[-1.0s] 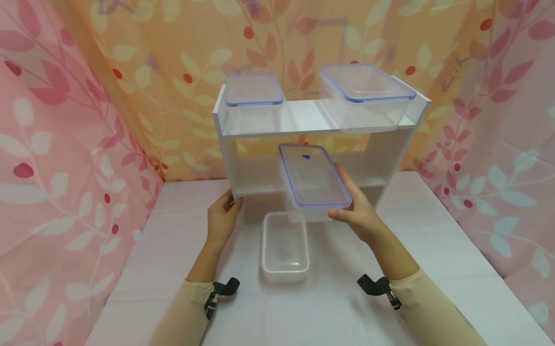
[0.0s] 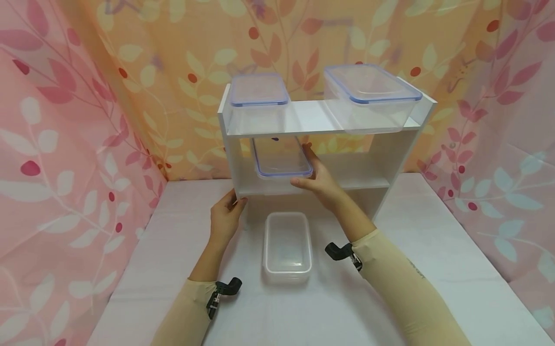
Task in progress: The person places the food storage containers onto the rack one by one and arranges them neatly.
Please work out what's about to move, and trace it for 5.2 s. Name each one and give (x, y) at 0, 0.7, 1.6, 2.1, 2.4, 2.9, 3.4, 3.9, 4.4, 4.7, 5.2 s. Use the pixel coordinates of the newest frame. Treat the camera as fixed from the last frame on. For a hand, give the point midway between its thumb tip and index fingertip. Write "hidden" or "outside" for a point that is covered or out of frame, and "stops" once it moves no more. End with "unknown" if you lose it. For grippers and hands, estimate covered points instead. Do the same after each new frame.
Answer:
clear container with blue-rimmed lid and blue vent: (281, 160) (267, 158) stops
right hand: (298, 159) (282, 158) (278, 158) (279, 162) (285, 163) (301, 181) (309, 216) (312, 239) (310, 249) (306, 253) (303, 255)

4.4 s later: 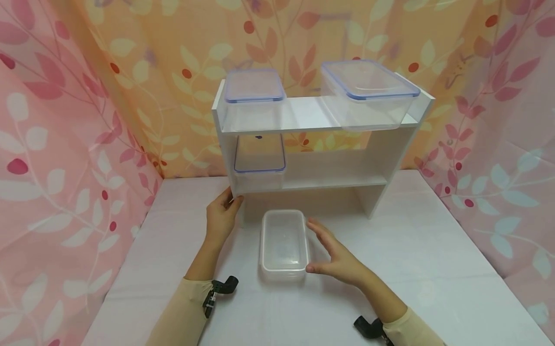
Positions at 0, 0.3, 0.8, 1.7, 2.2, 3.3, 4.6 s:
clear container with white lid: (284, 244) (284, 244) (284, 244) (284, 244) (283, 249) (300, 233) (331, 194)
right hand: (306, 247) (303, 252) (299, 253) (295, 254) (295, 257) (314, 241) (348, 201)

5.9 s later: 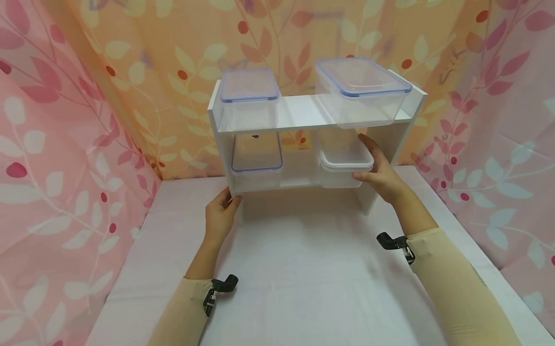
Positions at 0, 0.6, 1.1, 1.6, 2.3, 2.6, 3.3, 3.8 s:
right hand: (356, 154) (355, 152) (354, 154) (354, 155) (356, 156) (358, 157) (368, 161) (375, 172)

